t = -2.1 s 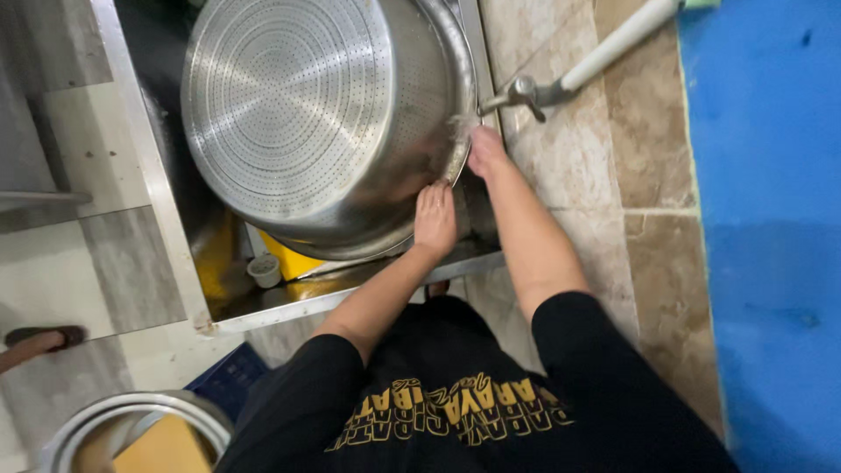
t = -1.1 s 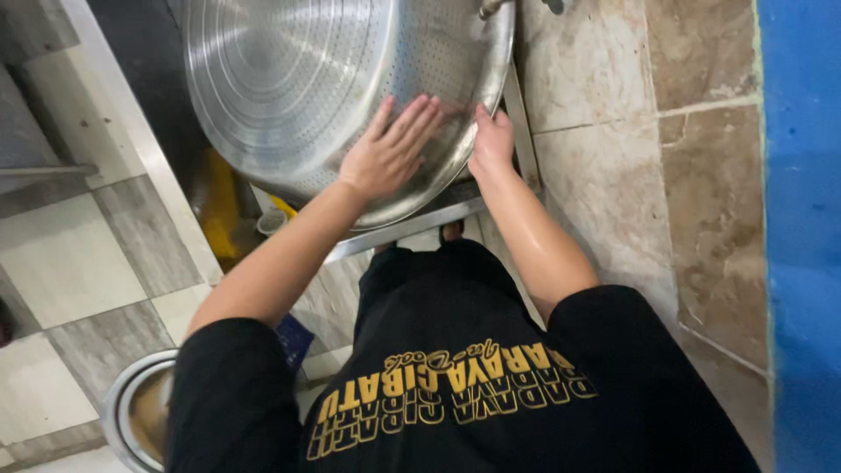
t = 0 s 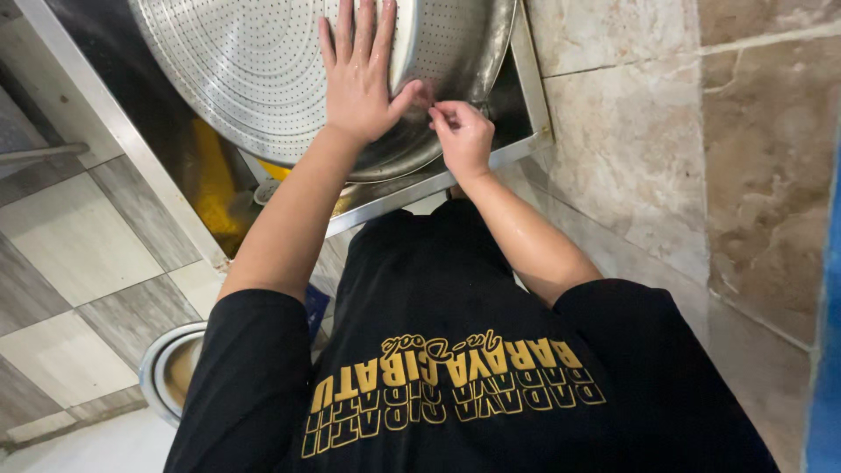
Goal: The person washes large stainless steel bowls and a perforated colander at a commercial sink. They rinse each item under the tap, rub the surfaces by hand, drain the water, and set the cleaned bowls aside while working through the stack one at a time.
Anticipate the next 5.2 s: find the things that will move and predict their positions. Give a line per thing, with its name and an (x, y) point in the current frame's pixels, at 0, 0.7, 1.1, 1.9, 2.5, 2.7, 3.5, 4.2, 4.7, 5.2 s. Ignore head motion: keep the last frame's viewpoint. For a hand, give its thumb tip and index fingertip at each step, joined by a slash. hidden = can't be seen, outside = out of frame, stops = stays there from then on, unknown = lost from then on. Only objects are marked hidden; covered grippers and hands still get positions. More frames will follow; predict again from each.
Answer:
large perforated stainless steel colander: (322, 33) (283, 28) (271, 6) outside (316, 5) outside (344, 17) (324, 36) (324, 39) (348, 32)
left hand: (433, 79)/outside (426, 97)/outside (408, 118)/(384, 21) (413, 103)/(350, 9) (359, 136)/(336, 45) (417, 200)/(418, 185) (332, 246)/(326, 223) (295, 230)/(272, 218) (276, 170)/(230, 158) (179, 188)/(143, 175)
right hand: (429, 105)/(436, 100) (544, 102)/(558, 87) outside (456, 10)/(478, 10) (457, 69)/(450, 71) (451, 90)/(455, 69) (523, 39)/(507, 47) (484, 59)/(486, 44) (514, 29)/(493, 33) (524, 71)/(525, 59)

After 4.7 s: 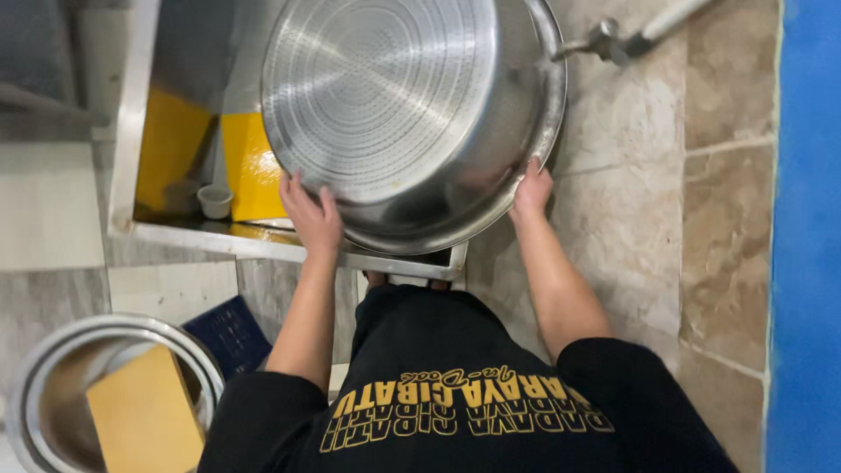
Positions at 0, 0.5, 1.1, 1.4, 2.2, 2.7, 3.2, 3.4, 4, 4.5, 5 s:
large perforated stainless steel colander: (410, 102) (420, 109) (415, 99) (429, 92) (420, 105) (400, 107) (386, 115) (394, 115) (398, 113) (402, 106) (401, 100)
left hand: (332, 179)/(299, 157) (237, 168)/(211, 148) (158, 225)/(193, 255) (265, 262)/(296, 277) (519, 118)/(499, 59) (512, 141)/(520, 109) (498, 235)/(496, 206) (496, 238)/(497, 211) (381, 254)/(363, 250) (447, 128)/(409, 87) (501, 86)/(489, 31)
right hand: (539, 144)/(522, 143) (538, 175)/(539, 169) (530, 165)/(527, 159) (537, 159)/(534, 158) (513, 181)/(508, 188) (493, 204)/(499, 207) (558, 23)/(549, 30) (544, 108)/(547, 88) (518, 144)/(531, 116) (498, 190)/(510, 178) (567, 6)/outside

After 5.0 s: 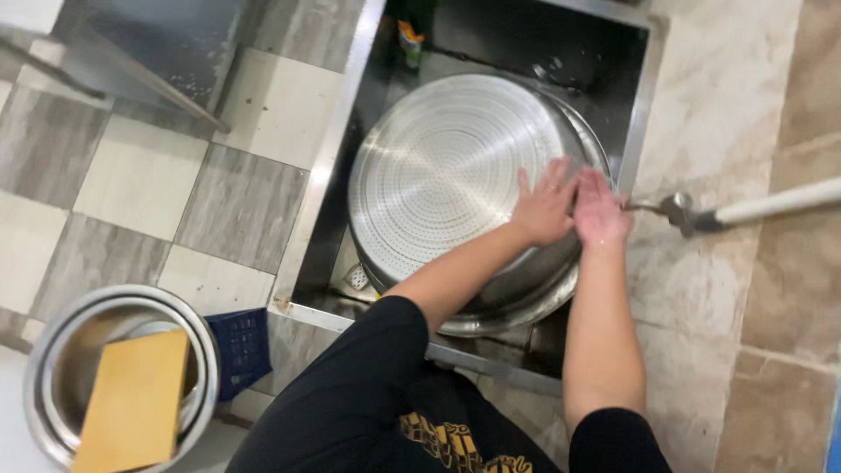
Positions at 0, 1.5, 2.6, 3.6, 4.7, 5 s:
large perforated stainless steel colander: (476, 200) (459, 204) (462, 202) (458, 202) (460, 192) (460, 192)
left hand: (571, 216)/(572, 168) (593, 181)/(583, 148) (603, 227)/(604, 186) (589, 195)/(588, 156) (625, 197)/(627, 189) (654, 201)/(663, 197)
right hand: (649, 175)/(595, 144) (642, 186)/(604, 171) (623, 192)/(598, 205) (649, 191)/(605, 172) (633, 211)/(619, 208) (666, 235)/(666, 214)

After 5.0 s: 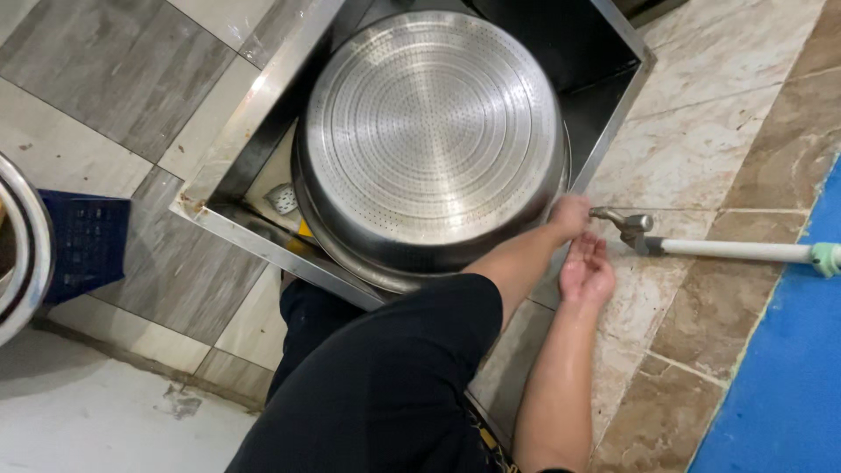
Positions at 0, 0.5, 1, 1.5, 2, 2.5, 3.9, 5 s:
large perforated stainless steel colander: (431, 145) (435, 146) (423, 158) (444, 148) (456, 128) (450, 146) (405, 199) (368, 119)
left hand: (596, 214)/(603, 214) (558, 173)/(557, 142) (381, 92)/(333, 65) (424, 287)/(434, 263) (440, 219)/(440, 221) (351, 228)/(341, 233) (276, 266)/(271, 272) (192, 136)/(175, 119)
right hand: (599, 247)/(605, 229) (605, 198)/(574, 163) (526, 246)/(504, 269) (514, 246)/(504, 231) (551, 235)/(533, 217) (574, 230)/(556, 203) (568, 251)/(554, 245) unknown

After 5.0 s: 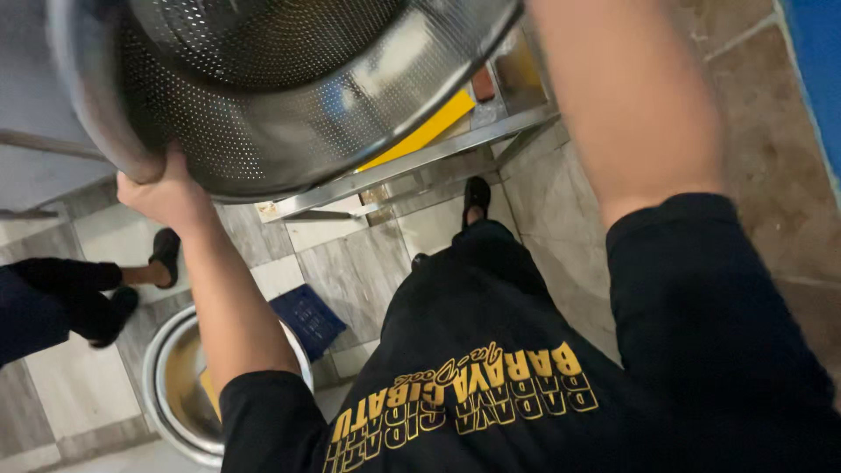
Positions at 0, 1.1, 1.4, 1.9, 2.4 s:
large perforated stainless steel colander: (282, 53) (183, 121) (297, 97) (400, 53) (432, 78)
left hand: (174, 149)/(156, 148) (1, 192)/outside (123, 117)/(119, 113) (253, 73)/(234, 83) (336, 133)/(342, 119)

